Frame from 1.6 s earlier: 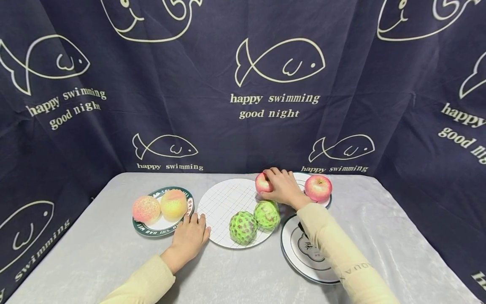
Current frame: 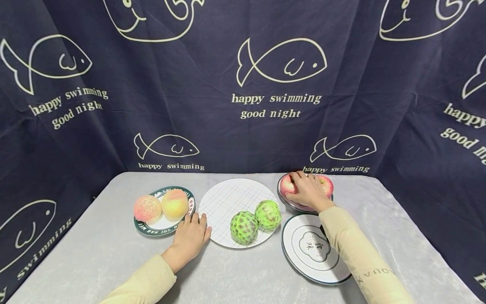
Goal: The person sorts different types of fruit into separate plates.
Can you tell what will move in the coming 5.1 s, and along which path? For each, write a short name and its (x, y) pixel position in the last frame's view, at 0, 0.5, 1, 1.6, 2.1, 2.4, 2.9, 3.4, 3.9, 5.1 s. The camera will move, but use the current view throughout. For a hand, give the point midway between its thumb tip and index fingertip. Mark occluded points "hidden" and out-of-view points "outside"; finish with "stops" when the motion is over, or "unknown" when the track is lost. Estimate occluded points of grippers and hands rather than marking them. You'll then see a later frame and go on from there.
right hand: (293, 185) (293, 186) (295, 186) (296, 186) (296, 185) (296, 184) (292, 182) (285, 185) (278, 194) (268, 213)

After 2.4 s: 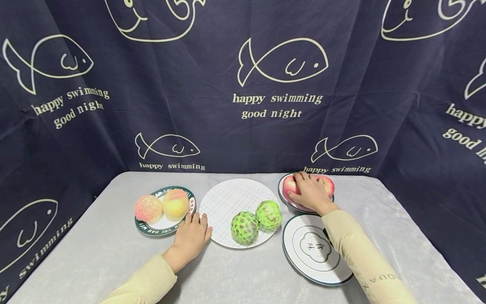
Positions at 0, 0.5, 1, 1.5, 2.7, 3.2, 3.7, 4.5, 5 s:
light green custard apple: (269, 215) (269, 215) (269, 215) (269, 215) (269, 216) (268, 215) (269, 215) (271, 214) (278, 211)
right hand: (297, 184) (293, 182) (286, 186) (278, 194) (269, 213) (270, 215) (270, 215) (272, 214) (279, 212)

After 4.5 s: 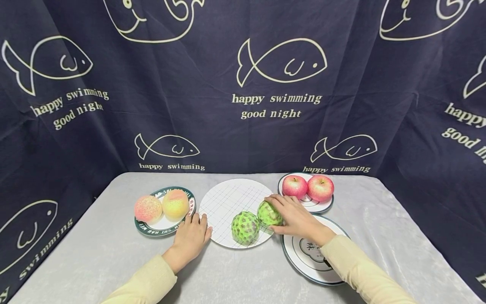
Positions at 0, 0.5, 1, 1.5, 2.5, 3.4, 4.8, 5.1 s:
light green custard apple: (270, 214) (278, 211) (289, 213) (305, 216) (319, 224) (323, 228) stops
right hand: (271, 214) (279, 212) (290, 213) (305, 216) (321, 225) (324, 227) (307, 219) (296, 221)

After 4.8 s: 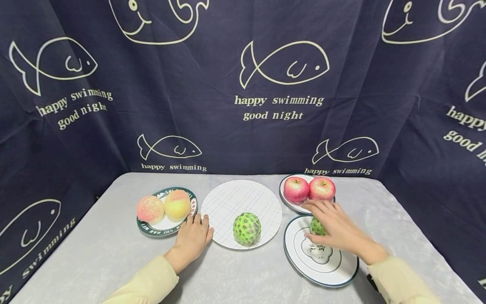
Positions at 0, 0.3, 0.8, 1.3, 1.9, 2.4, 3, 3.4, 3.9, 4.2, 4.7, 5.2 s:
dark-spotted green custard apple: (247, 229) (247, 229) (247, 229) (247, 229) (247, 229) (247, 229) (247, 229) (248, 229) (255, 227) (260, 225) (272, 225) (285, 225)
right hand: (309, 221) (297, 222) (279, 226) (264, 229) (250, 230) (244, 232) (246, 233) (247, 232) (254, 229) (259, 228) (272, 228) (285, 229)

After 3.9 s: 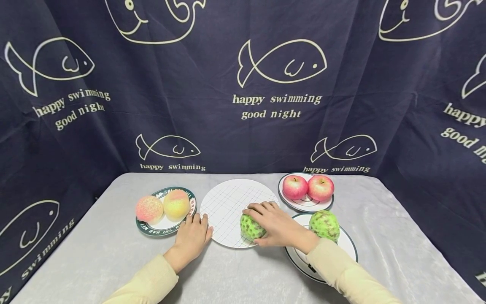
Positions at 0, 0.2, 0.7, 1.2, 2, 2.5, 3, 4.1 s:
dark-spotted green custard apple: (254, 225) (259, 224) (271, 223) (284, 224) (300, 233) (303, 238) (303, 241) hidden
right hand: (253, 228) (258, 227) (271, 227) (284, 227) (299, 237) (302, 242) (303, 245) unknown

